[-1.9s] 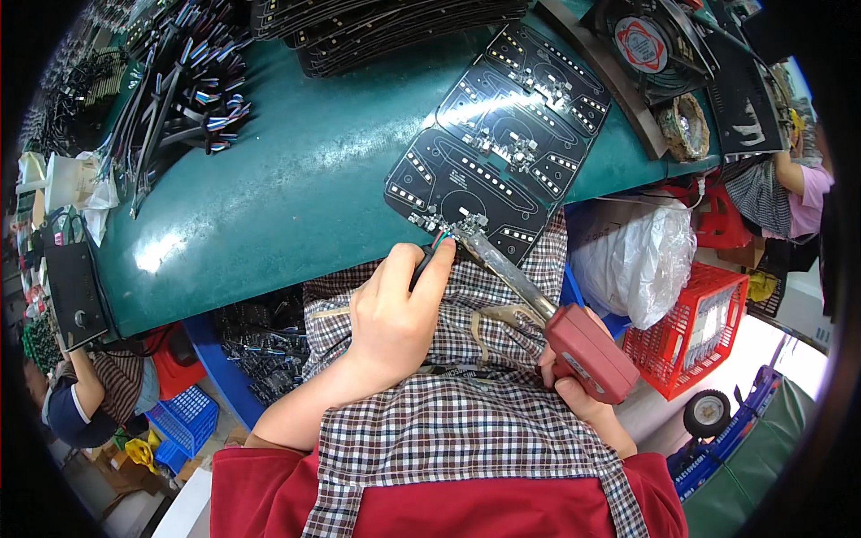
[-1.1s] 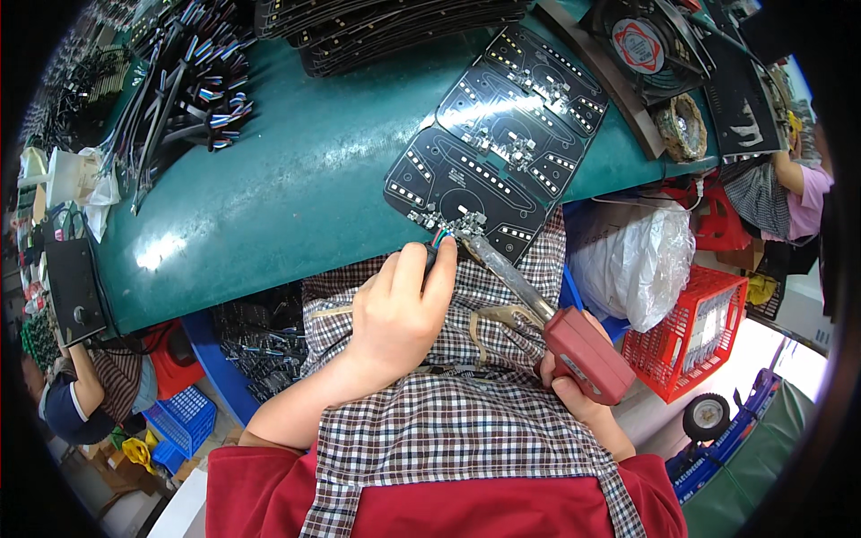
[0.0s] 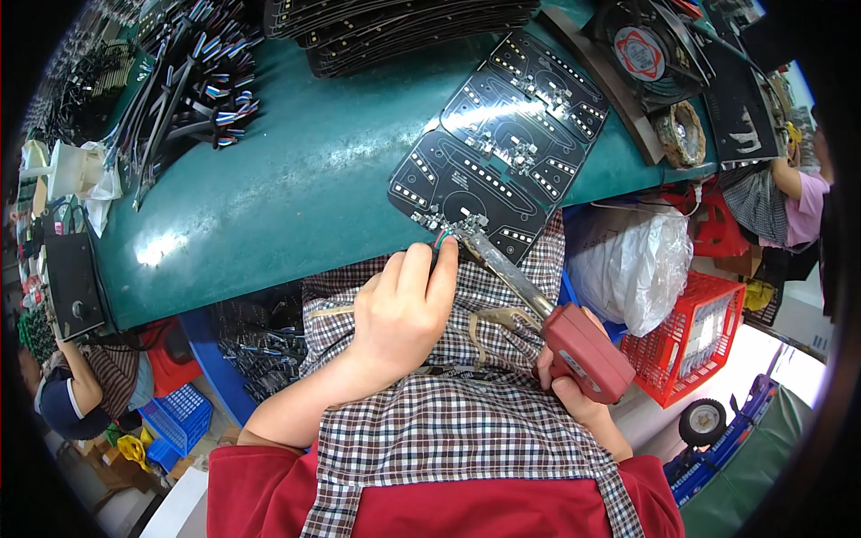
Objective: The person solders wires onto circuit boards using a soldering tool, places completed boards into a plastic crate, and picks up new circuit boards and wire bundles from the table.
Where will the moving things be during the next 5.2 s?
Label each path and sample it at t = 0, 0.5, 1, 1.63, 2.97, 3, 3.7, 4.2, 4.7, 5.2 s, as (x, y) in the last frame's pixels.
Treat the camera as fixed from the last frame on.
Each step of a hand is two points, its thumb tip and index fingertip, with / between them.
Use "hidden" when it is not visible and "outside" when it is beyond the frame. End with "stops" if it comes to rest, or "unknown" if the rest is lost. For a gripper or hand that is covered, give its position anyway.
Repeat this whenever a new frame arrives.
red soldering gun: (569, 335) (620, 323) (620, 300) (631, 286) (612, 270) (612, 270) (609, 281) (611, 285) (596, 292) (657, 270)
black cable with coloured wire ends: (435, 256) (415, 250) (393, 244) stops
black cable with coloured wire ends: hidden hidden (171, 52) hidden hidden hidden (482, 179) (481, 178) (485, 181) (413, 202)
left hand: (432, 274)/(444, 238) (443, 279)/(453, 241) (215, 54)/(209, 44) (463, 200)/(489, 169) (472, 211)/(485, 175) (472, 211)/(486, 174) (474, 221)/(488, 174) (476, 210)/(485, 177) (485, 208)/(492, 176) (298, 160)/(295, 131)
right hand: (540, 386)/(563, 315) (600, 375)/(584, 317) (603, 349)/(600, 294) (624, 336)/(611, 272) (602, 325)/(603, 252) (599, 326)/(602, 253) (593, 327)/(600, 260) (578, 336)/(600, 266) (565, 338)/(584, 275) (648, 311)/(637, 267)

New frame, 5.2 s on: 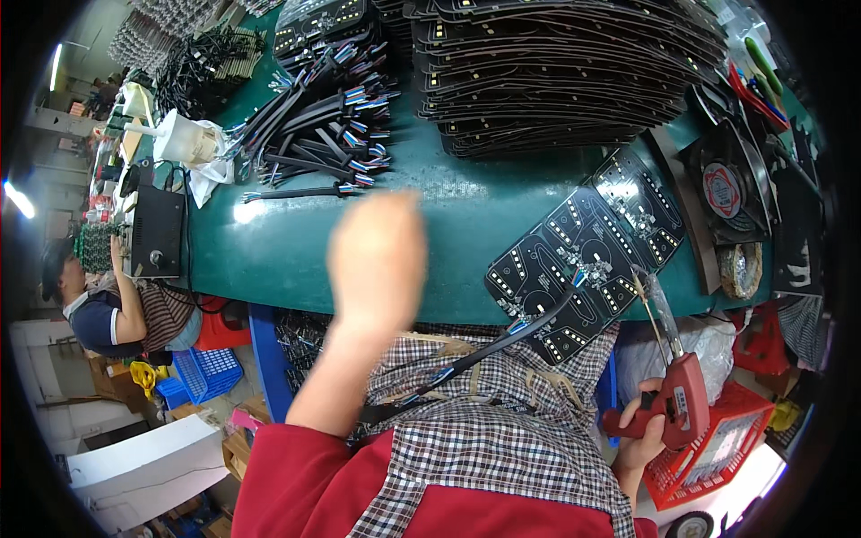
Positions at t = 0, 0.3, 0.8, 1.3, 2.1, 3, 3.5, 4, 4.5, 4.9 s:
red soldering gun: (681, 383) (676, 378) (680, 366) (680, 333) (682, 335) (677, 340) (667, 343) (670, 344) (675, 343) (668, 347)
black cable with coloured wire ends: (299, 194) (311, 187) (600, 224) (600, 223) (601, 227) (605, 233) stops
left hand: (413, 224)/(416, 200) (320, 195)/(317, 183) (574, 260)/(602, 225) (591, 247)/(608, 225) (592, 248)/(610, 227) (590, 253)/(612, 231) (594, 252)/(615, 231) (596, 252)/(614, 234) (590, 259)/(612, 228) (601, 251)/(614, 235)
right hand: (660, 417)/(666, 376) (654, 414)/(660, 368) (660, 402)/(664, 355) (670, 371)/(667, 322) (672, 368)/(675, 321) (658, 379)/(674, 321) (636, 376)/(671, 324) (646, 376)/(667, 327) (655, 380)/(673, 325) (641, 379)/(662, 332)

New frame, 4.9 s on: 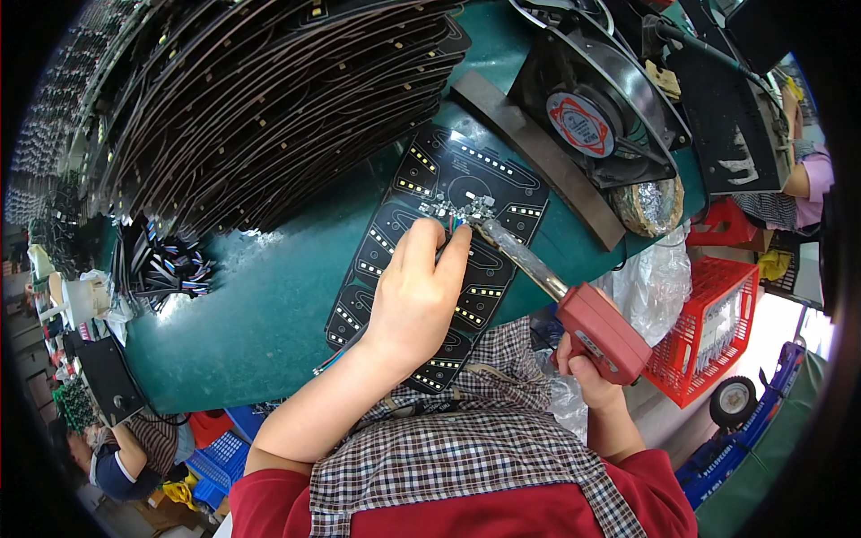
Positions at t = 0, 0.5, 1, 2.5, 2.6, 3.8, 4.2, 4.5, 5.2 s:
red soldering gun: (585, 316) (586, 307) (587, 305) (710, 333) (726, 346) (752, 357) (730, 348) (722, 341) (720, 327)
black LED circuit board: hidden hidden hidden hidden hidden outside outside outside (385, 270)
black cable with coloured wire ends: (350, 344) (350, 344) (350, 344) (357, 366) (338, 379) hidden hidden hidden hidden
black cable with coloured wire ends: (443, 247) (445, 246) (446, 244) (436, 249) (414, 266) hidden hidden hidden hidden
left hand: (455, 254)/(461, 233) (457, 256)/(461, 230) (445, 265)/(455, 224) (462, 360)/(453, 279) (431, 358)/(441, 305) (284, 433)/(274, 423) (130, 36)/(111, 50) unknown
right hand: (560, 365)/(577, 297) (570, 360)/(581, 282) (570, 358)/(584, 277) (681, 354)/(706, 325) (702, 360)/(719, 327) (717, 372)/(752, 306) (695, 385)/(717, 345) (695, 363)/(710, 332) (688, 356)/(707, 320)

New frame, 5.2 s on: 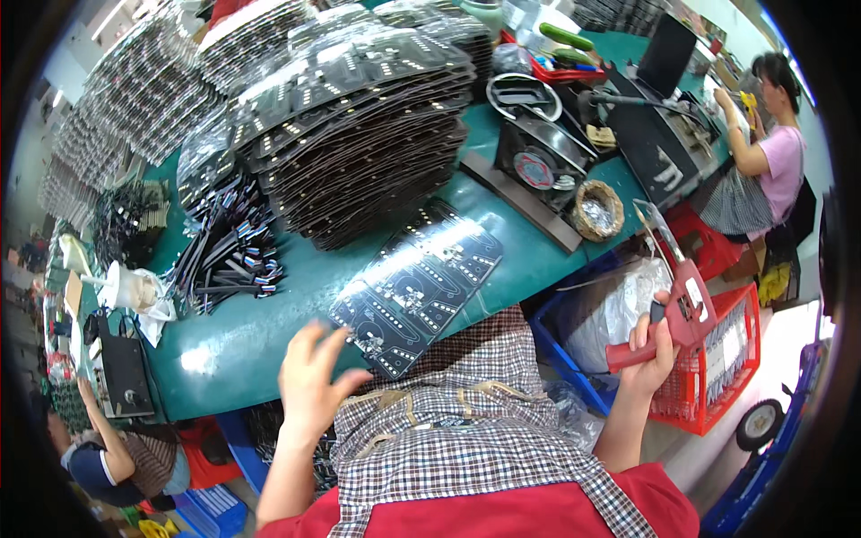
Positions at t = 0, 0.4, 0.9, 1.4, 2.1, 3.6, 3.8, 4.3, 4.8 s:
red soldering gun: (685, 292) (681, 292) (624, 333) (540, 371) (518, 377) (516, 379) (515, 382) (515, 373) (521, 385)
black LED circuit board: (417, 286) (447, 260) stops
black cable with coloured wire ends: hidden hidden (228, 239) (369, 343) (385, 347) (330, 392) stops
left hand: (363, 372)/(349, 340) (441, 345)/(439, 297) (246, 252)/(244, 232) (380, 345)/(387, 328) (388, 352)/(397, 327) stops
right hand: (664, 322)/(673, 293) (656, 325)/(668, 293) (581, 370)/(603, 331) (512, 420)/(518, 373) (496, 420)/(502, 378) (491, 426)/(500, 382) (493, 426)/(503, 375) (495, 417)/(500, 373) (494, 429)/(511, 377)

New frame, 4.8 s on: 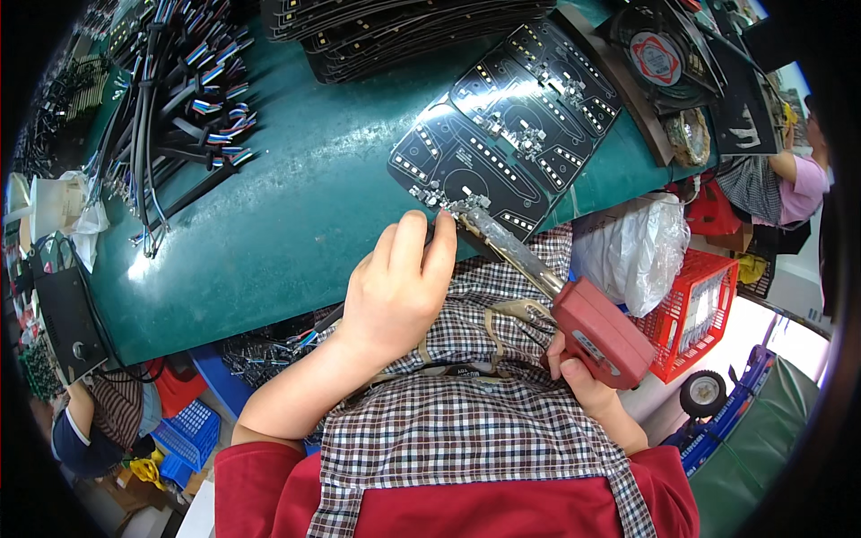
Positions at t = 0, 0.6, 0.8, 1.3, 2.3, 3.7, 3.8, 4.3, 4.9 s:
red soldering gun: (583, 313) (590, 316) (596, 318) (585, 319) (580, 326) (565, 331) (567, 328) (630, 287) (635, 276)
black cable with coloured wire ends: (331, 319) (332, 319) (333, 323) (436, 243) (439, 244) (349, 330) (343, 336) (361, 298) (386, 250)
right hand: (549, 368)/(566, 299) (561, 369)/(565, 305) (572, 375)/(568, 310) (550, 372)/(567, 302) (541, 375)/(557, 319) (533, 370)/(567, 311) (536, 370)/(566, 317) (606, 340)/(607, 286) (617, 322)/(614, 279)

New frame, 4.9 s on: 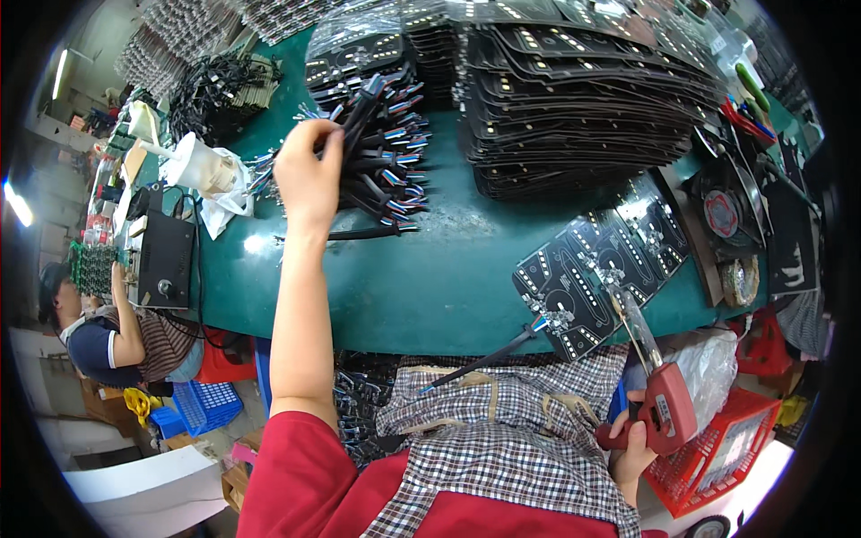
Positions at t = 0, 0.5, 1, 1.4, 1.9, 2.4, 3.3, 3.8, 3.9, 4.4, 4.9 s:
red soldering gun: (663, 390) (674, 386) (668, 383) (662, 376) (657, 379) (654, 373) (637, 395) (647, 388) stops
black cable with coloured wire ends: (327, 134) (554, 274) (555, 287) (559, 286) (561, 285) (562, 284) (568, 287) (560, 296) stops
left hand: (331, 133)/(324, 125) (559, 300)/(585, 280) (551, 306)/(575, 275) (564, 304)/(579, 280) (562, 304)/(578, 280) (566, 303)/(581, 279) (557, 312)/(580, 281) stops
right hand: (638, 424)/(648, 391) (649, 419)/(656, 381) (644, 419)/(647, 379) (644, 410)/(637, 377) (617, 419)/(645, 363) (642, 405)/(635, 380) (595, 425)/(626, 381) (616, 423)/(638, 375) (610, 426)/(629, 385) stops

